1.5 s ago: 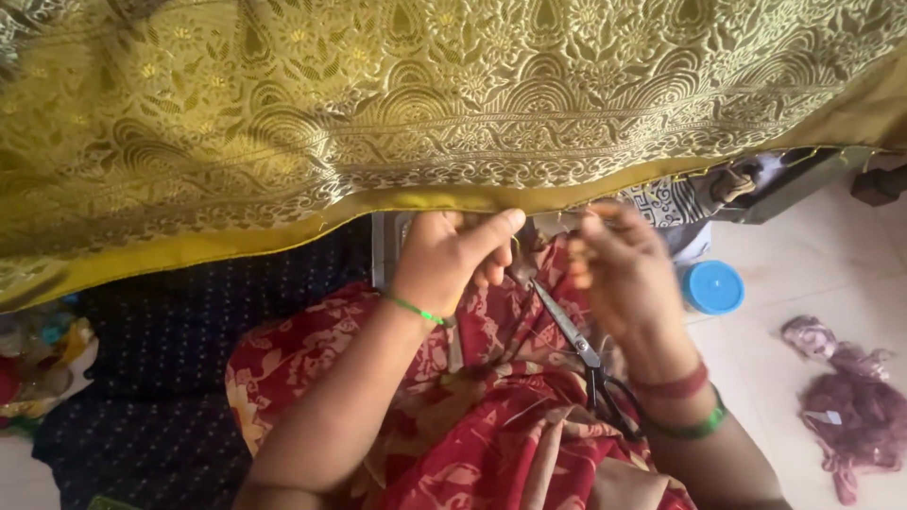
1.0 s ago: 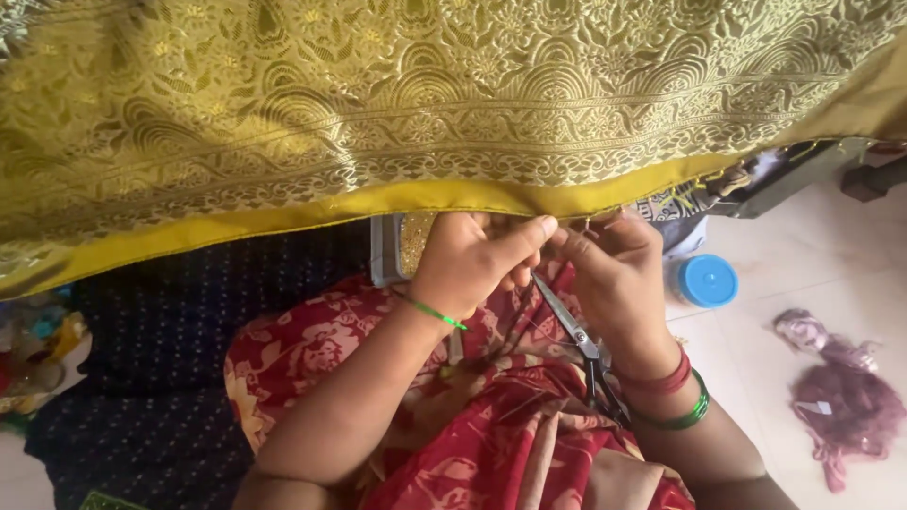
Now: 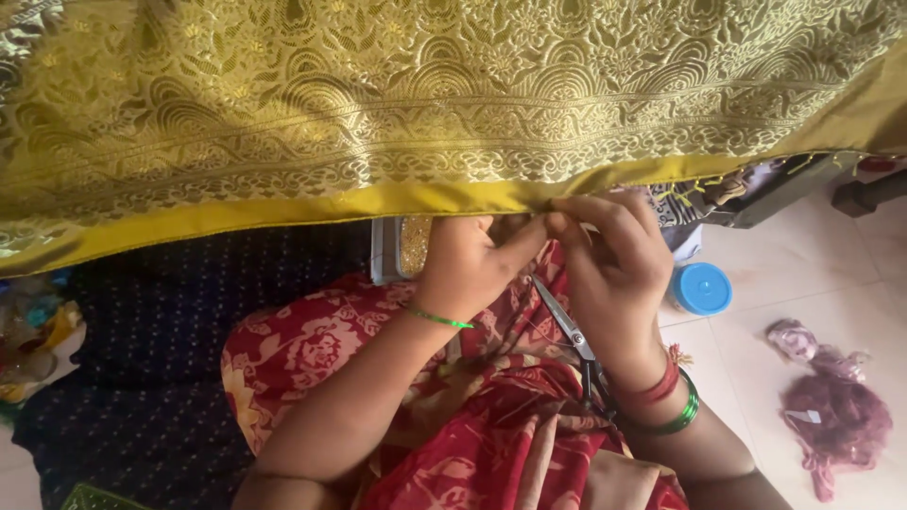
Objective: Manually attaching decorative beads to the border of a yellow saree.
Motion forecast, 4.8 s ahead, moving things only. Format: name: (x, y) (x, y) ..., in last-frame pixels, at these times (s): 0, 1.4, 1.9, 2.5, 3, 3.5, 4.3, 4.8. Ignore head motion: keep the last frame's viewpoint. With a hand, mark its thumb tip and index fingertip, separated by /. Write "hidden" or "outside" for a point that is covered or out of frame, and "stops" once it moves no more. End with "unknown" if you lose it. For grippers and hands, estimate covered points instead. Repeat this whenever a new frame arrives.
yellow brocade saree: (461, 106) (474, 80) (457, 90) stops
yellow thread with needle: (550, 208) (640, 268) (628, 267) (638, 268) (640, 266) (647, 261) (640, 275) (643, 277)
left hand: (552, 221)/(548, 209) (538, 232)/(548, 234) (467, 290)/(464, 292) (537, 223)/(540, 215) (489, 288)/(490, 285) (340, 278)/(330, 254) (544, 206)/(543, 188) (547, 208)/(558, 203)
right hand: (562, 218)/(573, 203) (732, 349)/(734, 352) (731, 347)/(730, 350) (738, 357)/(738, 359) (736, 353)/(739, 357) (744, 353)/(748, 357) (737, 368)/(735, 368) (734, 367)/(738, 372)

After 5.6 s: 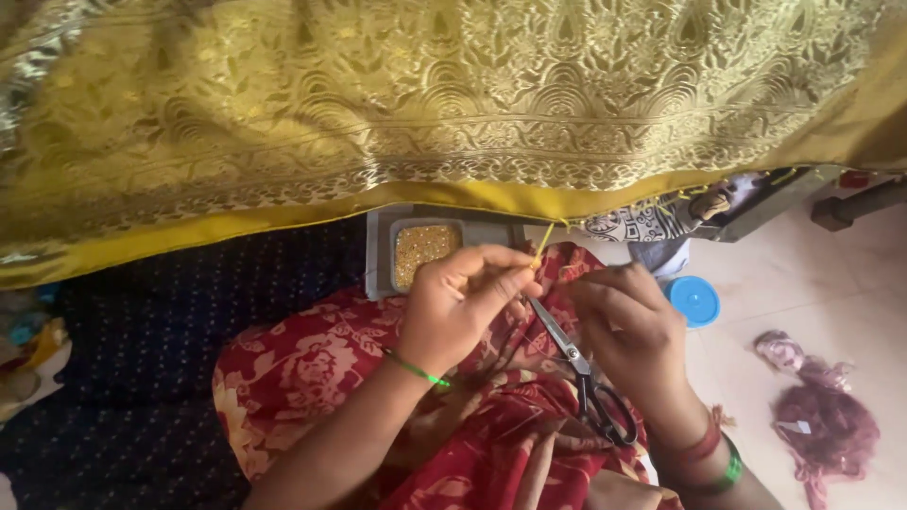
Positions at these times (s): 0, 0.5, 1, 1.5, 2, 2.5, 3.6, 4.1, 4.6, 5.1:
yellow brocade saree: (456, 105) (441, 108) (439, 108) (439, 110) (447, 109) (427, 116) (438, 102) (430, 101) (452, 101) (451, 96)
yellow thread with needle: (543, 248) (542, 257) (541, 258) (543, 262) (560, 294) (566, 322) (540, 238) (544, 251) (548, 263) (550, 257)
left hand: (524, 277)/(532, 264) (519, 291)/(526, 278) (519, 296)/(527, 283) (523, 305)/(530, 291) (503, 265)/(508, 269) (525, 251)/(536, 261) (537, 263)/(532, 250) (535, 258)/(524, 244) (539, 285)/(537, 277) (524, 268)/(520, 270)
right hand: (586, 306)/(574, 287) (571, 279)/(557, 266) (565, 305)/(549, 268) (559, 292)/(550, 278) (636, 328)/(624, 315) (673, 377)/(678, 357) (564, 250)/(558, 220) (555, 240)/(545, 222) (557, 280)/(561, 268) (585, 261)/(576, 256)

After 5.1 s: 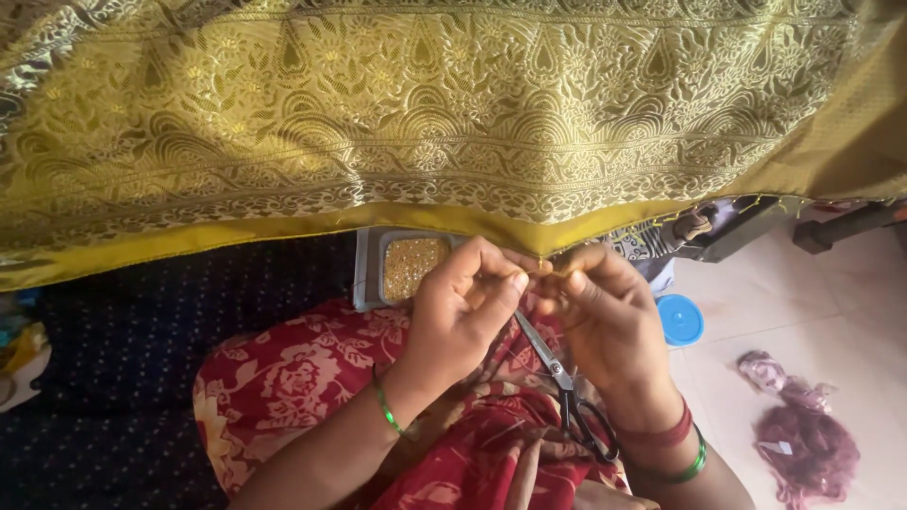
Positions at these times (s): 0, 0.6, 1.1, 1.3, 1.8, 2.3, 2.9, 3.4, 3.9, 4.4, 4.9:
yellow brocade saree: (451, 119) (441, 125) (441, 133) (444, 137) (449, 140) (454, 130) (482, 126) (465, 129) (478, 144) stops
black-handled scissors: (561, 378) (561, 378) (561, 378) (561, 378) (561, 378) (561, 378) (582, 395) (631, 372) (600, 343) (569, 397) (571, 406)
yellow thread with needle: (546, 273) (542, 280) (540, 281) (539, 281) (537, 281) (534, 251) (527, 221) (521, 225) (510, 264) (500, 284) (537, 314)
left hand: (521, 283)/(517, 286) (533, 314)/(536, 284) (516, 279)/(507, 272) (524, 285)/(518, 269) (524, 290)/(521, 286) (510, 256)/(510, 255) (505, 224)/(507, 229) (518, 236)/(515, 237) (497, 243)/(493, 245) (536, 324)/(534, 327) (394, 310)/(392, 312)
right hand: (579, 277)/(571, 272) (571, 292)/(571, 286) (531, 270)/(533, 267) (548, 275)/(542, 257) (553, 289)/(555, 281) (566, 314)/(562, 292) (604, 460)/(605, 425) (629, 430)/(632, 405) (603, 400)/(622, 381) (600, 402)/(581, 366) (729, 284)/(728, 268)

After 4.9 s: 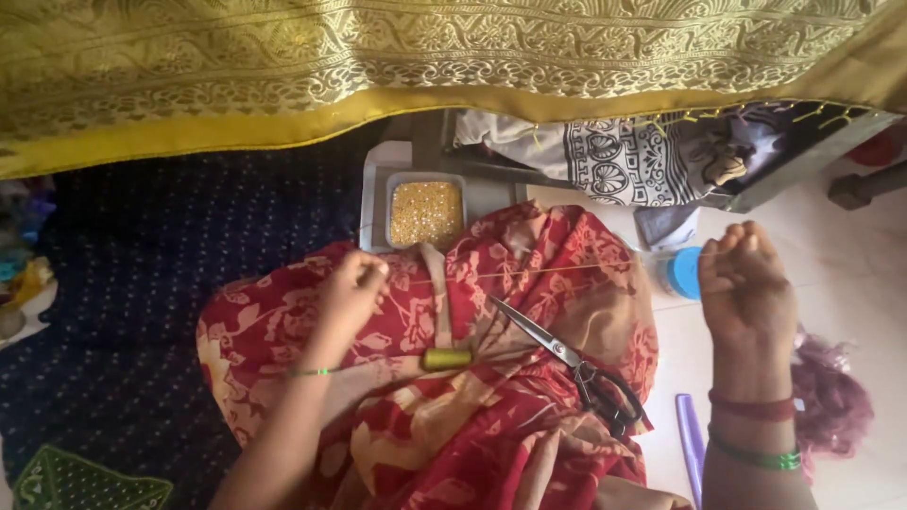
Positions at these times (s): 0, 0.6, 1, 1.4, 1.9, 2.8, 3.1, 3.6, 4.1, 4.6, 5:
yellow brocade saree: (453, 57) (453, 57) (453, 57) (453, 57) (453, 57) (453, 57) (453, 57) (453, 57) (434, 61) (421, 66) (418, 61)
yellow thread with needle: (539, 271) (544, 270) (538, 267) (552, 261) (541, 291) (541, 297) (538, 298) hidden hidden hidden hidden
left hand: (389, 265)/(387, 267) (410, 222)/(409, 223) (417, 215)/(408, 206) (519, 256)/(529, 233) (522, 289)/(515, 217) (523, 298)/(506, 213) (523, 302)/(507, 211) (509, 246)/(514, 182) (512, 192)/(516, 186) (506, 194)/(514, 192) (513, 189)/(518, 181)
right hand: (749, 241)/(749, 225) (708, 294)/(714, 274) (633, 313)/(629, 297) (574, 284)/(570, 260) (564, 308)/(562, 292) (557, 312)/(559, 296) (548, 315)/(559, 301) (689, 187)/(690, 194) (538, 204)/(536, 182) (527, 210)/(532, 188) (527, 191)/(535, 172)

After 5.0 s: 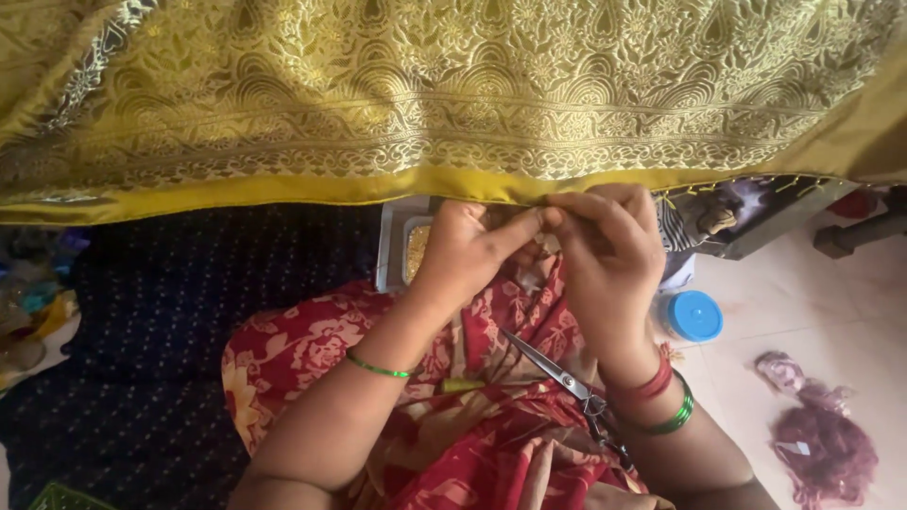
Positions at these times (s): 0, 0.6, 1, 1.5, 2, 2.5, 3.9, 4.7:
yellow brocade saree: (459, 99) (461, 93) (481, 99) (484, 103) (466, 97) (460, 98) (448, 92) (460, 90)
yellow thread with needle: hidden (583, 262) (591, 259) (589, 268) (542, 248) (539, 246) (586, 270) (555, 229)
left hand: (542, 214)/(546, 207) (539, 211)/(549, 210) (550, 204)/(560, 205) (540, 202)/(548, 201) (520, 262)/(526, 247) (521, 270)/(524, 256) (528, 232)/(546, 233) (535, 252)/(547, 236)
right hand: (556, 216)/(565, 199) (617, 353)/(612, 346) (657, 371)/(655, 371) (667, 382)/(664, 388) (573, 253)/(559, 240) (573, 264)/(552, 243) (662, 350)/(659, 347) (560, 247)/(559, 235)

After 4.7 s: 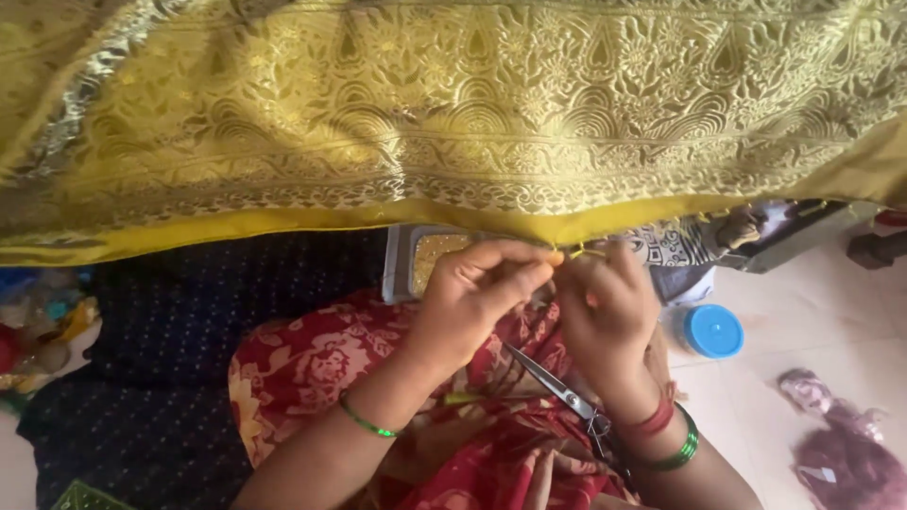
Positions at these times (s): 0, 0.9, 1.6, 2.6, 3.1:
yellow brocade saree: (462, 116) (463, 120) (482, 136) (485, 134) (467, 132)
yellow thread with needle: (557, 252) hidden (552, 288) (568, 279) (546, 267)
left hand: (537, 276)/(549, 259) (517, 272)/(520, 266) (540, 308)/(543, 300) (550, 320)/(563, 292) (532, 282)/(528, 272)
right hand: (562, 270)/(561, 259) (536, 272)/(534, 253) (568, 302)/(571, 288) (596, 304)/(583, 300) (547, 275)/(551, 269)

